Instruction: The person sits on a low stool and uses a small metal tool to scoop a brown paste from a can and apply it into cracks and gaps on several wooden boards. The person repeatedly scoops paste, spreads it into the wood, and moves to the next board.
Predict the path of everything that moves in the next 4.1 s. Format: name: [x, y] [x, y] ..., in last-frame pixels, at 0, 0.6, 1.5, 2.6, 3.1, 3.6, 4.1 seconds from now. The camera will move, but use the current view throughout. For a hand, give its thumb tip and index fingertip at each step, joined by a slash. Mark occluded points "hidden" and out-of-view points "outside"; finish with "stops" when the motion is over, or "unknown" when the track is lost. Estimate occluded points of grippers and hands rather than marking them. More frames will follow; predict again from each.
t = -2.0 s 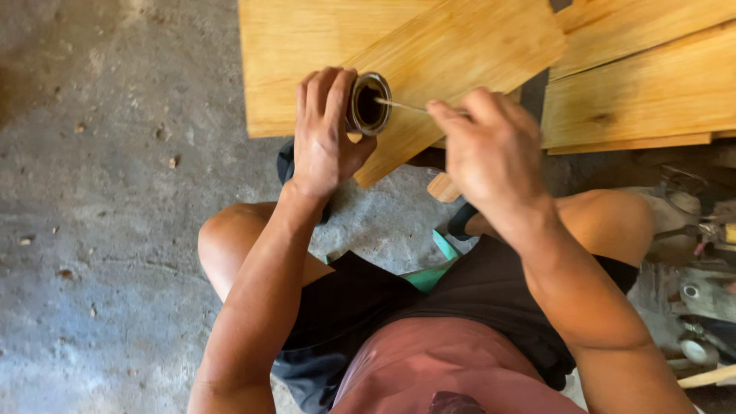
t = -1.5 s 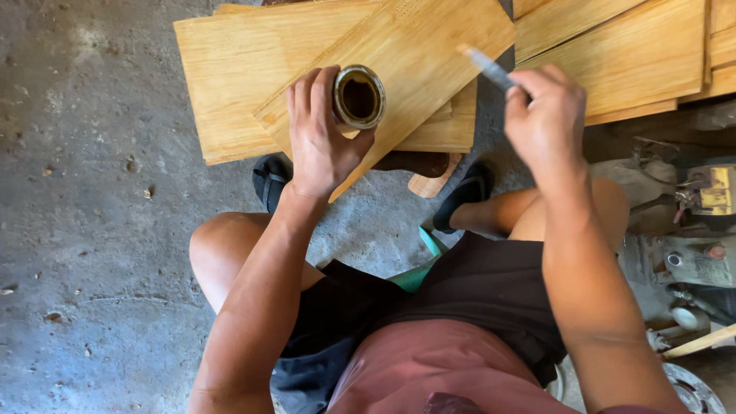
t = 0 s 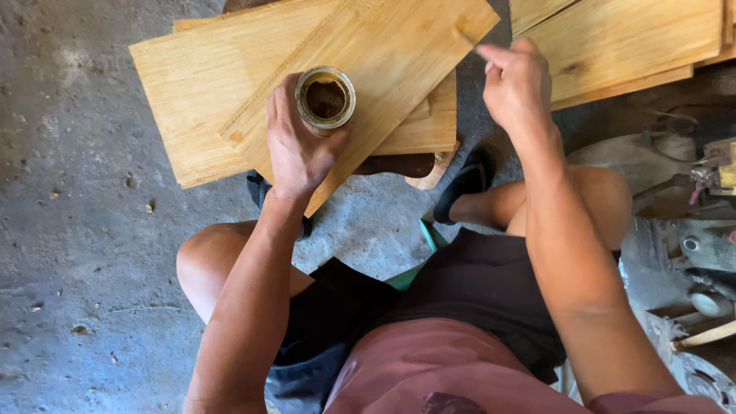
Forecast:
open can of brown paste: [324, 100] [300, 109] [103, 173] stops
narrow metal blade tool: [471, 43] [449, 92] [434, 65] [488, 38] [401, 102] [450, 58] [407, 70]
long wooden board: [374, 75] [374, 75] [374, 75] [336, 92] [334, 107] [323, 123] [323, 123]
left hand: [345, 122]/[308, 75] [341, 120]/[302, 73] [195, 118]/[107, 100] [274, 187]/[290, 188] [279, 199]/[252, 195] [418, 159]/[403, 164] [316, 176]/[294, 160]
right hand: [500, 59]/[486, 44] [475, 103]/[463, 92] [459, 84]/[449, 75] [516, 74]/[506, 62] [425, 111]/[419, 105] [476, 80]/[469, 74] [413, 54]/[421, 53]

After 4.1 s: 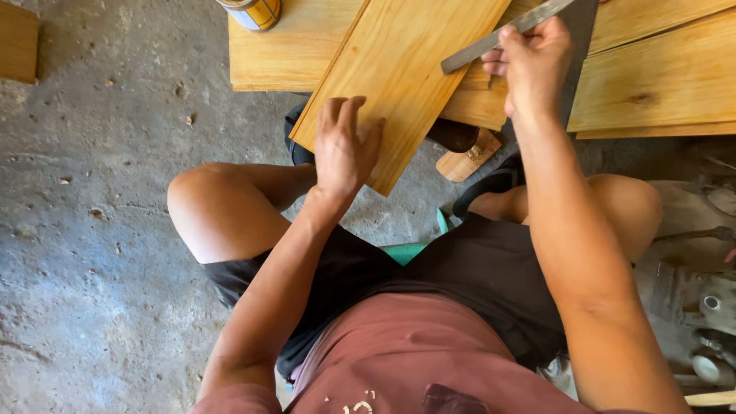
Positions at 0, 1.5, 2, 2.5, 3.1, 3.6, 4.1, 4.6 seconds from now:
narrow metal blade tool: [495, 40] [541, 60] [540, 64] [532, 65] [454, 85] [464, 85] [456, 82] [464, 91]
left hand: [377, 121]/[361, 98] [385, 65]/[387, 52] [423, 79]/[422, 75] [398, 82]/[400, 71] [233, 114]/[163, 87] [320, 74]/[291, 44] [344, 89]/[323, 60] [347, 88]/[325, 60]
right hand: [506, 24]/[514, 25] [529, 63]/[541, 62] [532, 61]/[544, 60] [528, 64]/[538, 61] [470, 99]/[462, 81] [488, 106]/[472, 87] [482, 104]/[471, 84] [480, 109]/[462, 93]

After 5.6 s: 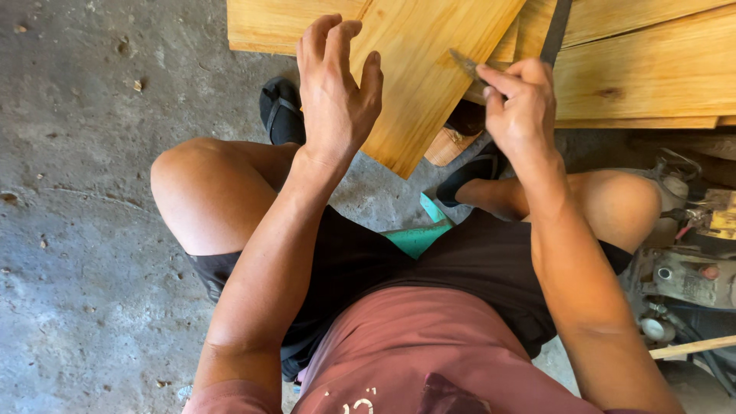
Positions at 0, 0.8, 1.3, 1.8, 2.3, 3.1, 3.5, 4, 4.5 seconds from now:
narrow metal blade tool: [467, 64] [478, 60] [474, 50] [491, 77] outside [605, 25] [633, 48] [683, 73] [730, 97]
long wooden board: [422, 61] [422, 61] [422, 61] [422, 61] [422, 61] [432, 41] [450, 25] [694, 12] [651, 96]
left hand: [370, 59]/[355, 22] [364, 51]/[349, 19] [344, 40]/[330, 13] [333, 32]/[316, 2] [316, 30]/[298, 4] [318, 75]/[291, 80] [346, 100]/[342, 119] outside [669, 43]/[655, 44]
right hand: [492, 86]/[483, 67] [505, 87]/[493, 68] [497, 79]/[483, 60] [506, 92]/[502, 81] [573, 15]/outside [493, 69]/[476, 59] [644, 54]/[641, 49] [704, 82]/[684, 101] [735, 106]/[735, 101]

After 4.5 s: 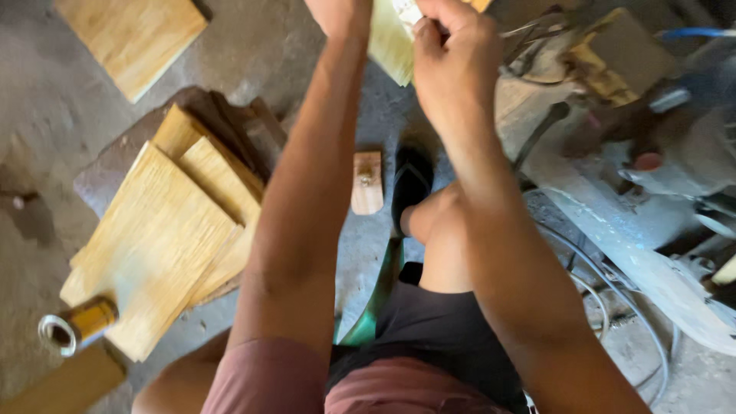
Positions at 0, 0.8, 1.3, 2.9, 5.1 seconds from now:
open can of brown paste: [77, 327] [77, 327] [77, 327] [118, 195] hidden
narrow metal blade tool: [407, 14] [272, 131] [276, 127] hidden [294, 134]
left hand: outside [125, 307]/[78, 338] [156, 297]/[128, 298] [135, 213]/[60, 192] unknown
right hand: [423, 13]/[421, 6] [293, 127]/[284, 124] [293, 126]/[293, 125] [222, 175]/[194, 180] [318, 142]/[309, 139]

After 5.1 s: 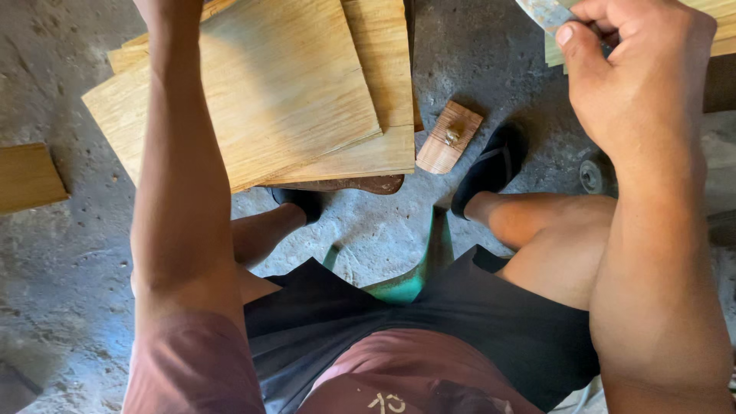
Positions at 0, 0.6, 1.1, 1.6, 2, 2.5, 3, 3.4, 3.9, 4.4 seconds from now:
narrow metal blade tool: [546, 13] [523, 2] outside [439, 22] [372, 95] [350, 184] [329, 186] [396, 105] [391, 87] [389, 93]
wide wooden board: [247, 98] [247, 98] [247, 98] [247, 98] [208, 101] [209, 125] stops
small wooden palette with putty: [449, 137] [437, 115] [459, 133] [313, 183] [258, 116] [326, 135] [326, 133] [268, 117] [276, 120] [275, 121]
right hand: [573, 40]/[566, 29] [559, 29]/[560, 23] [618, 16]/[616, 7] [458, 51]/[467, 52] [390, 114]/[396, 109] [383, 200]/[365, 187] [365, 202]/[343, 192] [430, 117]/[414, 105] [429, 100]/[404, 92] [429, 104]/[405, 98]

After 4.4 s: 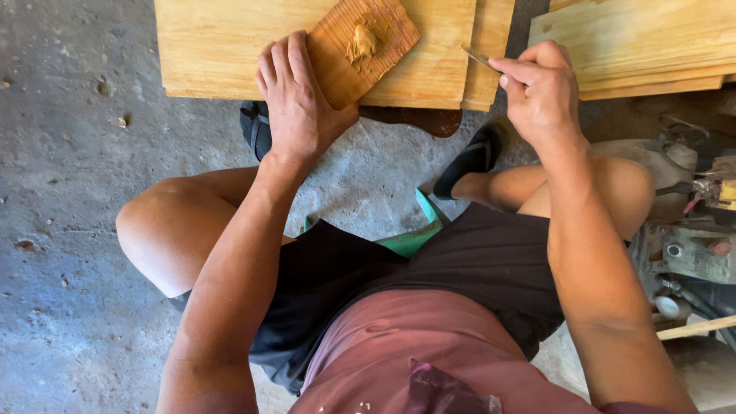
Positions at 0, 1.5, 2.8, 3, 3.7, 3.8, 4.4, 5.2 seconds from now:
narrow metal blade tool: [480, 58] [478, 45] [410, 70] [399, 89] [471, 57] [470, 62] [483, 45] [490, 48]
right hand: [510, 76]/[496, 64] [499, 68]/[486, 53] [434, 92]/[420, 72] [434, 99]/[422, 82] [501, 76]/[487, 60] [502, 75]/[487, 60] [502, 68]/[487, 51] [514, 66]/[505, 54]

